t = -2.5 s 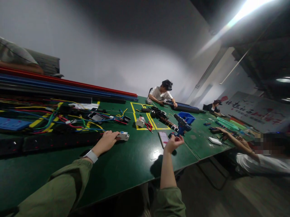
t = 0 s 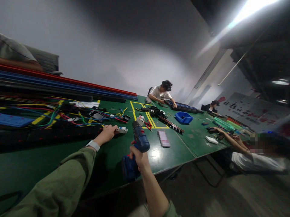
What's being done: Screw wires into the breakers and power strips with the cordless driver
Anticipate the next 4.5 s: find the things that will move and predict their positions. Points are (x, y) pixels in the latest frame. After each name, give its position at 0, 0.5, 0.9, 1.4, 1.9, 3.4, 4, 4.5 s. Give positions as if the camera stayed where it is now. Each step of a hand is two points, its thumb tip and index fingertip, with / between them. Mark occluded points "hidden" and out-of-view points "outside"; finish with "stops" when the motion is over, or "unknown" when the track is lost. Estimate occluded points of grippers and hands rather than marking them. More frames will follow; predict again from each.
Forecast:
blue cordless driver: (137, 149) (131, 151) (129, 155) (127, 156) stops
right hand: (132, 147)/(133, 143) (126, 149)/(127, 144) (125, 152)/(126, 148) (124, 152)/(125, 148) (123, 152)/(124, 150) (121, 153)/(120, 149) (121, 153)/(122, 153) (121, 152)/(122, 153)

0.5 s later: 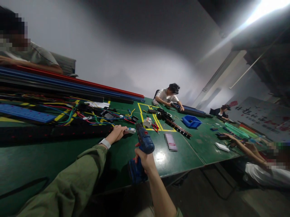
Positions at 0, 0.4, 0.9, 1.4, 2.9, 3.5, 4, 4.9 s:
blue cordless driver: (142, 152) (141, 155) (140, 156) stops
right hand: (136, 149)/(136, 145) (135, 152)/(136, 148) (134, 152)/(134, 148) (133, 152)/(134, 150) (131, 152)/(130, 149) (131, 152)/(132, 152) (131, 152)/(133, 153) (132, 152)/(134, 154)

